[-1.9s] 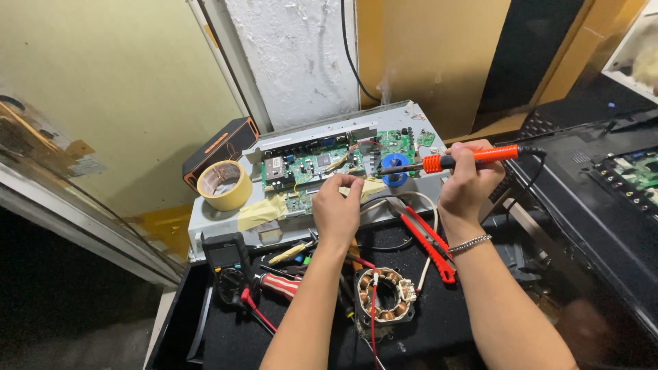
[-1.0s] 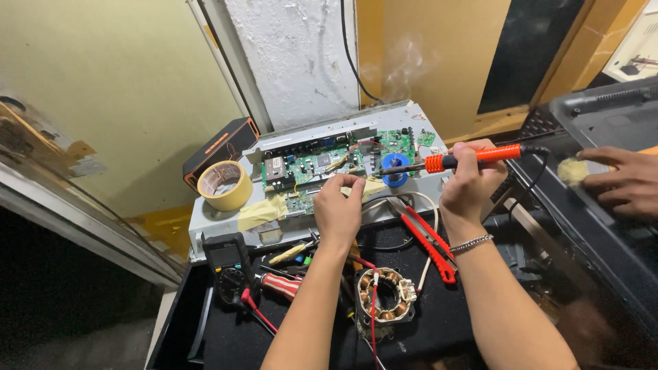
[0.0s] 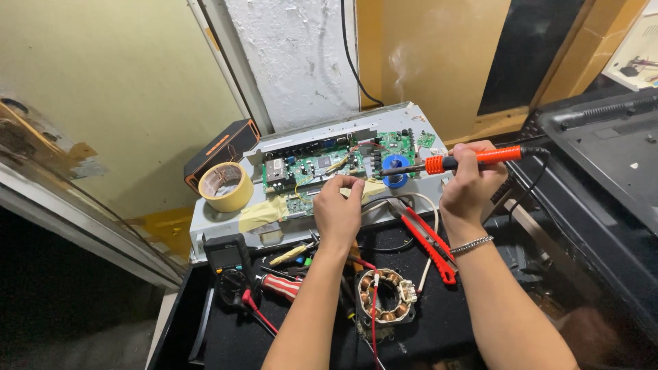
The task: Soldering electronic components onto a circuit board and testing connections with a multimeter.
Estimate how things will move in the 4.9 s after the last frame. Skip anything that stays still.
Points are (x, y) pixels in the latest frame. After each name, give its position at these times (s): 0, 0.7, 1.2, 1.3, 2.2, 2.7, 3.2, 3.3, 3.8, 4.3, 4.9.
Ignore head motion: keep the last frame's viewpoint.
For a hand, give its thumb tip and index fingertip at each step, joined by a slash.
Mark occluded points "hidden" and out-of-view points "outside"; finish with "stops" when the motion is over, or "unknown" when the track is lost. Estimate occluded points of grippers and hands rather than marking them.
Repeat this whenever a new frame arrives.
orange soldering iron: (447, 163) (447, 163) (448, 162) (447, 162) (450, 162) (449, 163) (455, 155) (451, 153) (431, 165) (402, 177) (394, 180)
small component with thin wire leads: (368, 181) (369, 180) (370, 179) (371, 179) (370, 179) (370, 180) (342, 164) (323, 159) (322, 197) stops
left hand: (361, 183)/(360, 186) (361, 183)/(360, 186) (362, 183)/(361, 186) (363, 183)/(362, 186) (362, 183)/(361, 186) (363, 182)/(362, 186) (335, 170)/(335, 171) (317, 168)/(318, 167) (314, 198)/(313, 206) (318, 206)/(317, 210) (318, 205)/(317, 210)
right hand: (458, 148)/(455, 154) (459, 147)/(456, 154) (458, 148)/(456, 154) (458, 147)/(457, 154) (460, 148)/(459, 154) (462, 149)/(458, 154) (471, 143)/(464, 149) (469, 140)/(461, 147) (443, 151)/(443, 163) (410, 161)/(409, 169) (399, 164)/(397, 170)

